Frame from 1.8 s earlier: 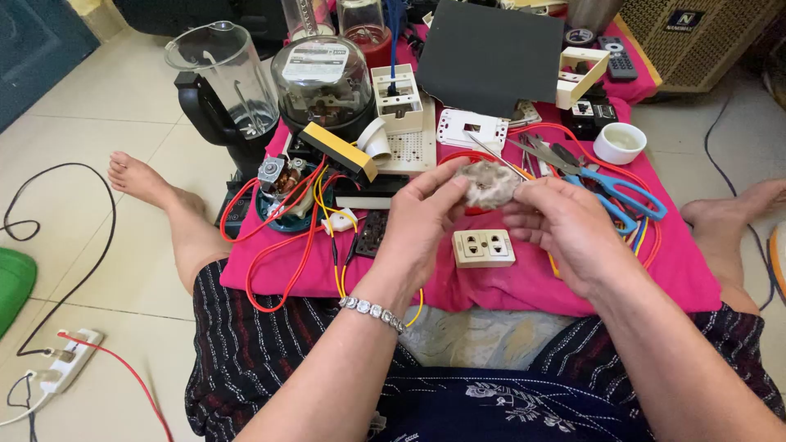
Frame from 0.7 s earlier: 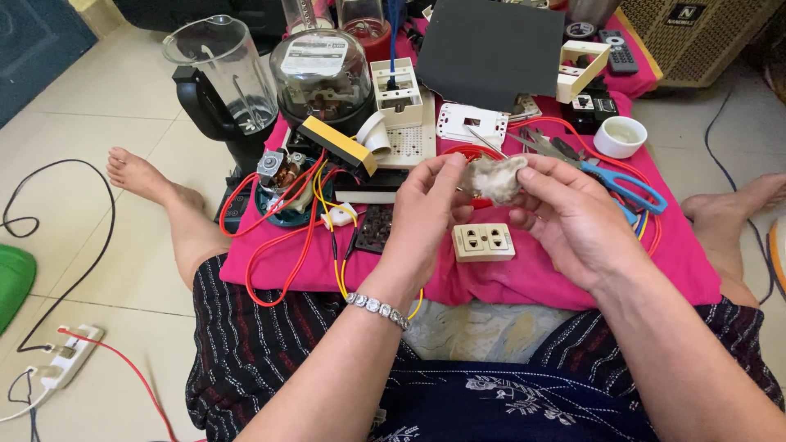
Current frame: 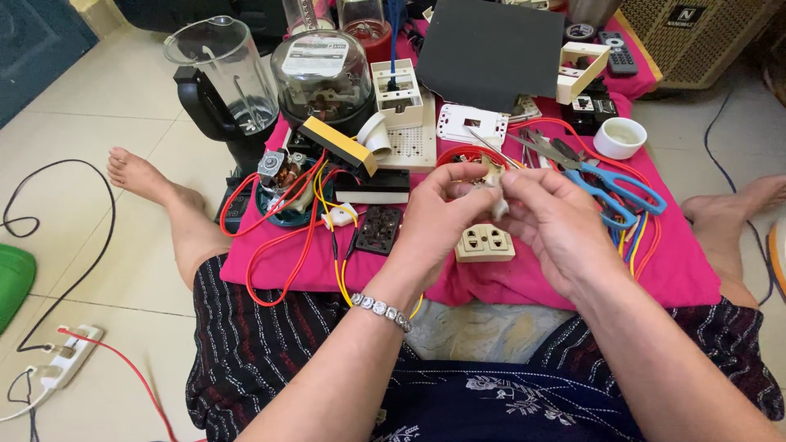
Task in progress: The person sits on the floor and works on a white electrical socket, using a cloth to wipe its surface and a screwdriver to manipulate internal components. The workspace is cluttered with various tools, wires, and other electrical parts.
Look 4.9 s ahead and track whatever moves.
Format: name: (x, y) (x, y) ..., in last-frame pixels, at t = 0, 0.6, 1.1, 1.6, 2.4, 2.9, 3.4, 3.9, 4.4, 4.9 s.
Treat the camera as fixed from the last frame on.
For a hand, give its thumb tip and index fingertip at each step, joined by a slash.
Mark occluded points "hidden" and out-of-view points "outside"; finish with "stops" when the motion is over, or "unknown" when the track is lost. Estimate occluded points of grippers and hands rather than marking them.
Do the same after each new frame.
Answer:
small dirty white cloth: (494, 196) (486, 194) (497, 189) (494, 189) (506, 188) (498, 186) (509, 221) (497, 229) hidden hidden
left hand: (498, 195)/(484, 170) (461, 188)/(464, 170) (482, 179)/(477, 174) (476, 173)/(477, 174) (495, 195)/(495, 185) (503, 201)/(482, 174) (483, 273)/(465, 222) (477, 272)/(465, 233) (475, 267)/(460, 236) (475, 265)/(460, 236)
right hand: (501, 174)/(501, 172) (504, 187)/(503, 176) (522, 179)/(514, 168) (511, 184)/(500, 167) (529, 167)/(523, 154) (509, 176)/(494, 181) (512, 218)/(515, 205) (486, 230)/(489, 227) (480, 229)/(482, 227) (478, 224)/(479, 222)

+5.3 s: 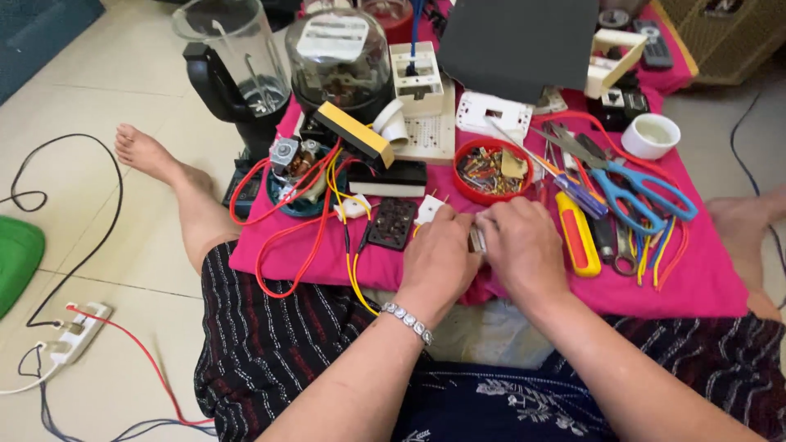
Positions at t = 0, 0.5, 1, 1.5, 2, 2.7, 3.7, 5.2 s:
small dirty white cloth: hidden hidden (512, 215) (516, 215) (525, 243) (501, 248) hidden hidden
white double electrical socket: (478, 239) (493, 232) (499, 236) (500, 237) (498, 232) (496, 234) (479, 227) (476, 238)
right hand: (479, 225)/(485, 222) (510, 210)/(510, 208) (516, 216)/(517, 215) (521, 222)/(521, 220) (522, 247)/(526, 243) (501, 257)/(504, 255) (479, 242)/(483, 238) (473, 224)/(474, 220)

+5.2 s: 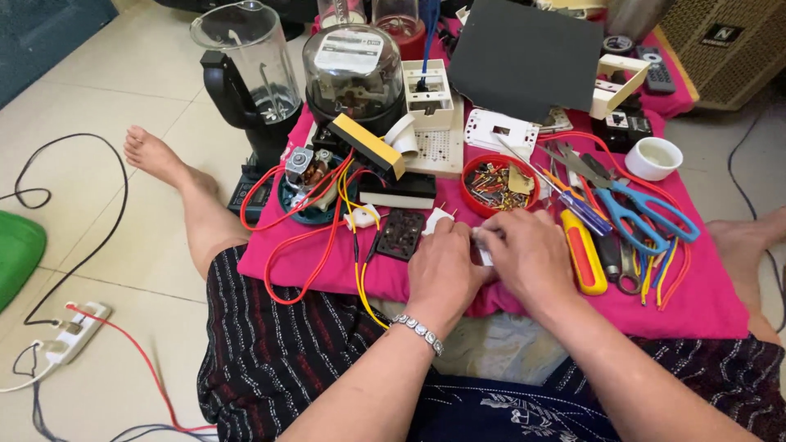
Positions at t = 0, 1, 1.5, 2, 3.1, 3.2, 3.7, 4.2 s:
small dirty white cloth: hidden (505, 256) (507, 260) (522, 273) (529, 242) (526, 240) (518, 234) (523, 221)
white double electrical socket: (484, 252) (500, 245) stops
left hand: (493, 267)/(468, 241) (492, 273)/(472, 242) (493, 276)/(471, 242) (498, 275)/(468, 242) (499, 275)/(486, 235) stops
right hand: (480, 237)/(481, 233) (503, 261)/(508, 256) (511, 261)/(515, 259) (525, 274)/(529, 272) (529, 251)/(531, 246) (527, 246)/(529, 241) (517, 242)/(520, 239) (529, 226)/(530, 224)

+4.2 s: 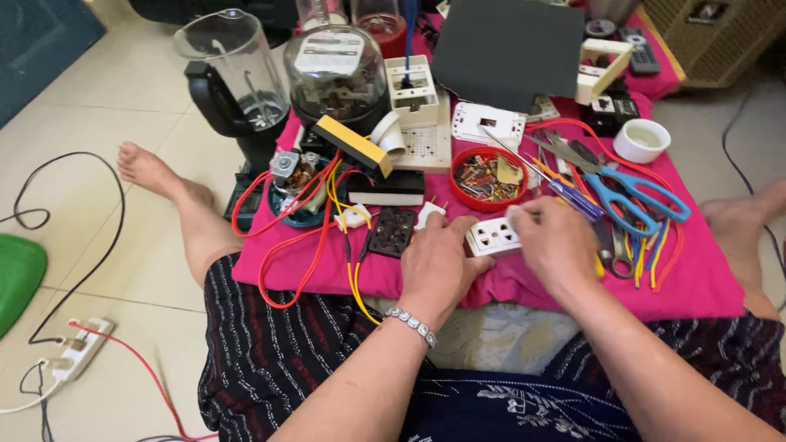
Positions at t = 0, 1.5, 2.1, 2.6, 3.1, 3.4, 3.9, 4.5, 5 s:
small dirty white cloth: (513, 214) (481, 231) (494, 221) hidden hidden hidden hidden hidden (530, 203)
white double electrical socket: (494, 237) (478, 240) (484, 235) (484, 235) (480, 237) (484, 235) (482, 239) (480, 238) (491, 237)
right hand: (519, 218)/(521, 216) (485, 238)/(485, 233) (497, 221)/(498, 219) (498, 209)/(500, 213) (488, 221)/(489, 218) (496, 235)/(497, 233) (492, 229)/(494, 227) (490, 231)/(492, 230) (535, 204)/(537, 201)

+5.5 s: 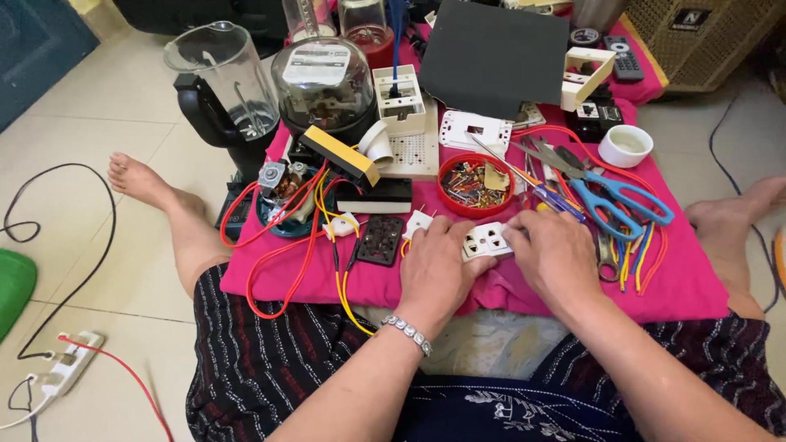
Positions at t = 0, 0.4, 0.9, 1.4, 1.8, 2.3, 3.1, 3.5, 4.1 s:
small dirty white cloth: hidden hidden hidden hidden hidden hidden (539, 239) (510, 192) (483, 192)
white double electrical socket: (486, 241) (489, 241) (486, 241) (479, 243) (475, 243) (480, 239) (490, 241) (487, 226) (476, 226)
left hand: (491, 264)/(471, 230) (491, 264)/(473, 232) (491, 263)/(473, 232) (486, 262)/(472, 231) (482, 260)/(471, 230) (483, 259)/(472, 230) (501, 261)/(472, 232) (466, 190)/(484, 225) (458, 208)/(474, 226)
right hand: (510, 236)/(508, 232) (510, 225)/(510, 222) (500, 222)/(500, 220) (492, 238)/(495, 236) (484, 239)/(487, 236) (488, 247)/(493, 243) (548, 234)/(544, 233) (507, 190)/(507, 181) (484, 196)/(484, 195)

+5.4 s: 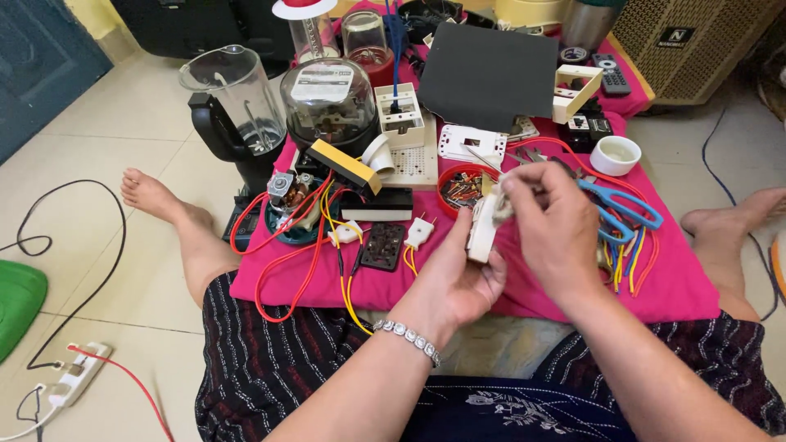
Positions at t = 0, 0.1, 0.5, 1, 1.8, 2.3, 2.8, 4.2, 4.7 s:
small dirty white cloth: (501, 204) (494, 209) (495, 187) (477, 195) (482, 211) (470, 221) (481, 218) (465, 248) (487, 212)
white double electrical socket: (481, 230) (479, 232) (476, 232) (463, 233) (476, 251) (466, 247) (483, 252) (461, 230) (472, 225)
left hand: (463, 201)/(486, 228) (460, 204)/(483, 227) (452, 203)/(474, 222) (444, 196)/(460, 223) (480, 219)/(475, 234) (448, 204)/(473, 225) (468, 216)/(473, 227) (444, 203)/(448, 221) (463, 183)/(475, 206)
right hand: (507, 185)/(503, 180) (504, 191)/(497, 188) (495, 198)/(495, 176) (483, 203)/(478, 197) (487, 214)/(484, 210) (471, 230)/(469, 214) (488, 223)/(485, 216) (457, 242)/(457, 221) (483, 218)/(483, 201)

